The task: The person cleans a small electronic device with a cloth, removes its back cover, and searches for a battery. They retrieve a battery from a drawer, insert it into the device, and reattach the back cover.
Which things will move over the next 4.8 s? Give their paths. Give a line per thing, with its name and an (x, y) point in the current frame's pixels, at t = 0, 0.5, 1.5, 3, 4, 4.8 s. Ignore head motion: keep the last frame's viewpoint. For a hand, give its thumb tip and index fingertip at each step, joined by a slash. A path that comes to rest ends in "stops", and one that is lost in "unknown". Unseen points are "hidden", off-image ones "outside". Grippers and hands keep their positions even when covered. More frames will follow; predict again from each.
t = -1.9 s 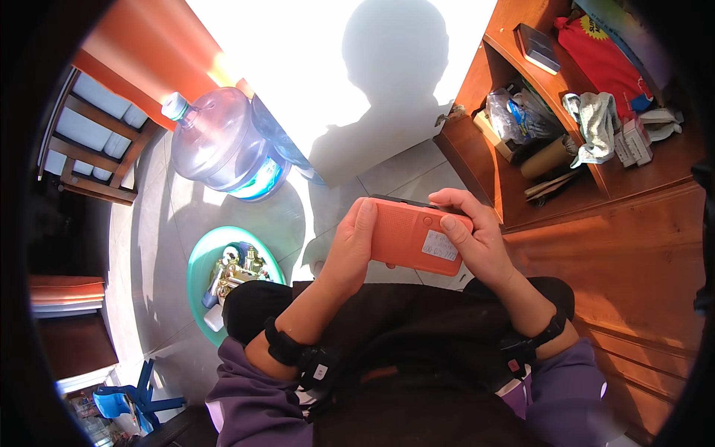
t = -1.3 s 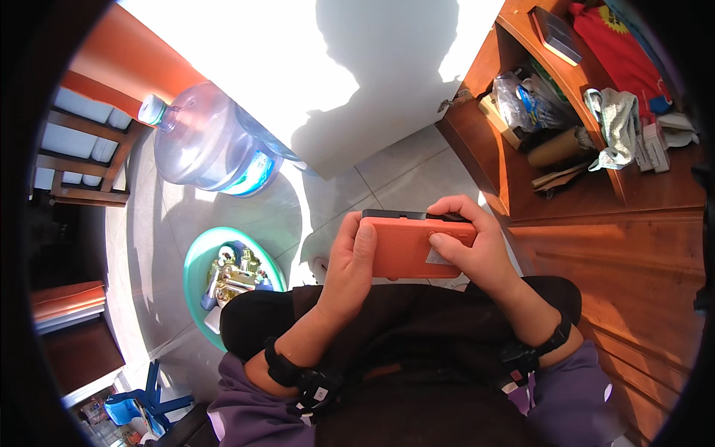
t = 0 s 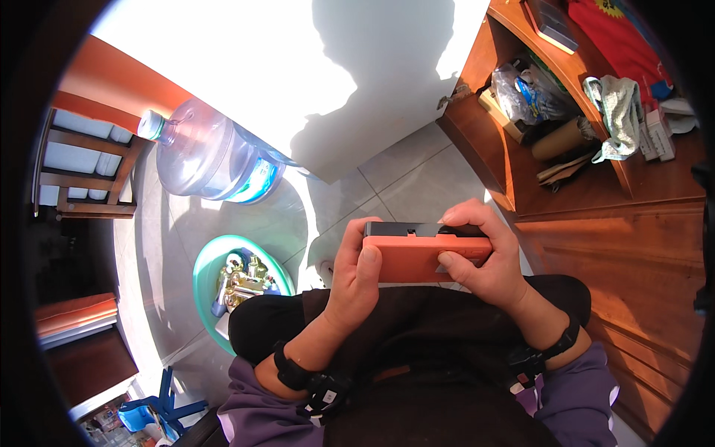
orange and black electronic device: (425, 253) (428, 265) (411, 252) (420, 247) (414, 238) (401, 233)
left hand: (374, 243)/(384, 226) (400, 274)/(394, 238) (371, 269)/(370, 223) (378, 228)/(384, 215) (360, 214)/(389, 214) (406, 235)/(353, 189)
right hand: (446, 257)/(451, 223) (448, 279)/(443, 249) (458, 237)/(440, 230) (448, 212)/(435, 225) (445, 221)/(448, 206) (422, 254)/(433, 212)

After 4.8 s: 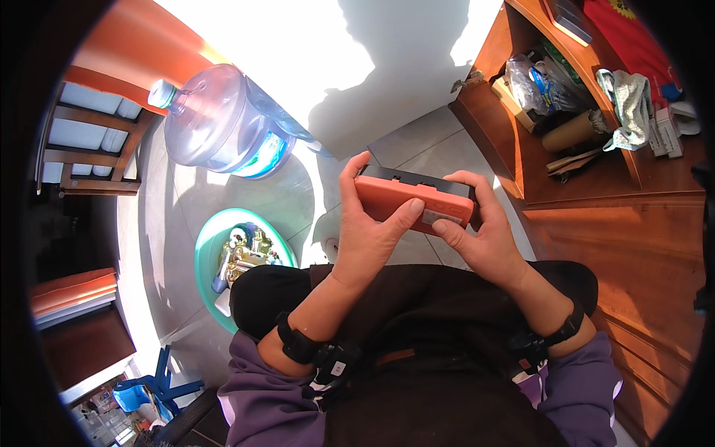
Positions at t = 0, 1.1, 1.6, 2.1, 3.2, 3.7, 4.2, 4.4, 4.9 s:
orange and black electronic device: (416, 201) (400, 209) (393, 200) (417, 206) (416, 204) (413, 198) (416, 196) (417, 198) (432, 201)
left hand: (420, 202)/(368, 157) (342, 170)/(417, 170) (358, 169)/(389, 163) (395, 183)/(378, 174) (394, 183)/(378, 178) (385, 179)/(378, 177) (396, 184)/(380, 177) (398, 187)/(378, 176) (403, 205)/(406, 188)
right hand: (436, 223)/(448, 182) (458, 212)/(466, 179) (422, 236)/(421, 199) (433, 210)/(426, 199) (437, 204)/(426, 201) (433, 213)/(430, 191) (436, 220)/(440, 188) (442, 218)/(448, 183) (464, 203)/(458, 185)

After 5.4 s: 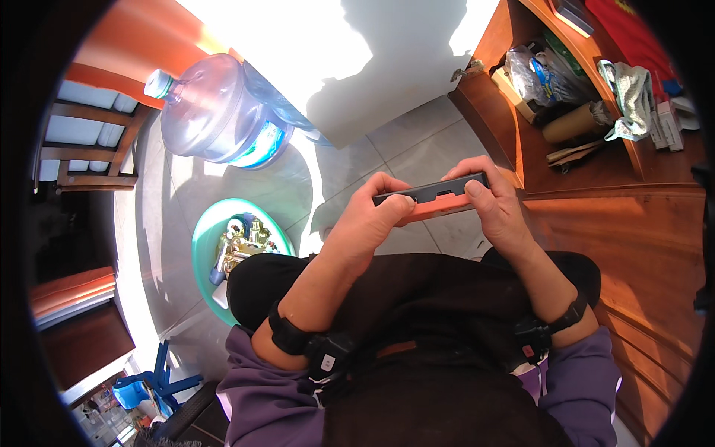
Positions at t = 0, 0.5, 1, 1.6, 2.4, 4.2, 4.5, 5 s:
orange and black electronic device: (432, 199) (434, 196) (440, 187) (436, 187) (434, 187) (424, 182) (427, 184) (442, 190)
left hand: (409, 199)/(408, 194) (400, 180)/(411, 185) (396, 166)/(417, 174) (384, 159)/(416, 166) (379, 156)/(415, 168) (356, 153)/(406, 160) (362, 153)/(408, 161) (398, 172)/(416, 161)
right hand: (465, 182)/(455, 177) (450, 190)/(458, 150) (460, 171)/(464, 143) (468, 164)/(463, 146) (486, 151)/(461, 144) (492, 149)/(454, 141) (480, 160)/(456, 146) (460, 173)/(468, 153)

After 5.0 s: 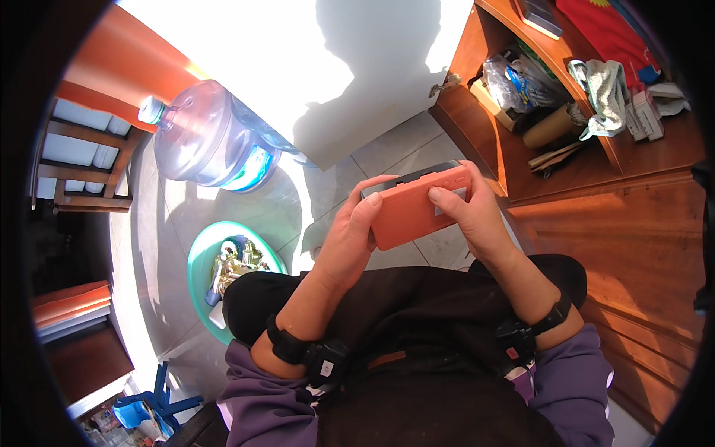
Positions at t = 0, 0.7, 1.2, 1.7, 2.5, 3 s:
orange and black electronic device: (417, 205) (440, 180) (488, 157) (507, 177) (402, 200) (418, 204)
left hand: (373, 191)/(392, 179) (387, 212)/(411, 169) (410, 224)/(425, 181) (414, 223)/(423, 190) (398, 187)/(390, 181) (399, 198)/(406, 175)
right hand: (433, 188)/(442, 168) (471, 158)/(444, 158) (467, 170)/(444, 173) (485, 174)/(431, 176) (440, 182)/(419, 184) (436, 189)/(419, 189)

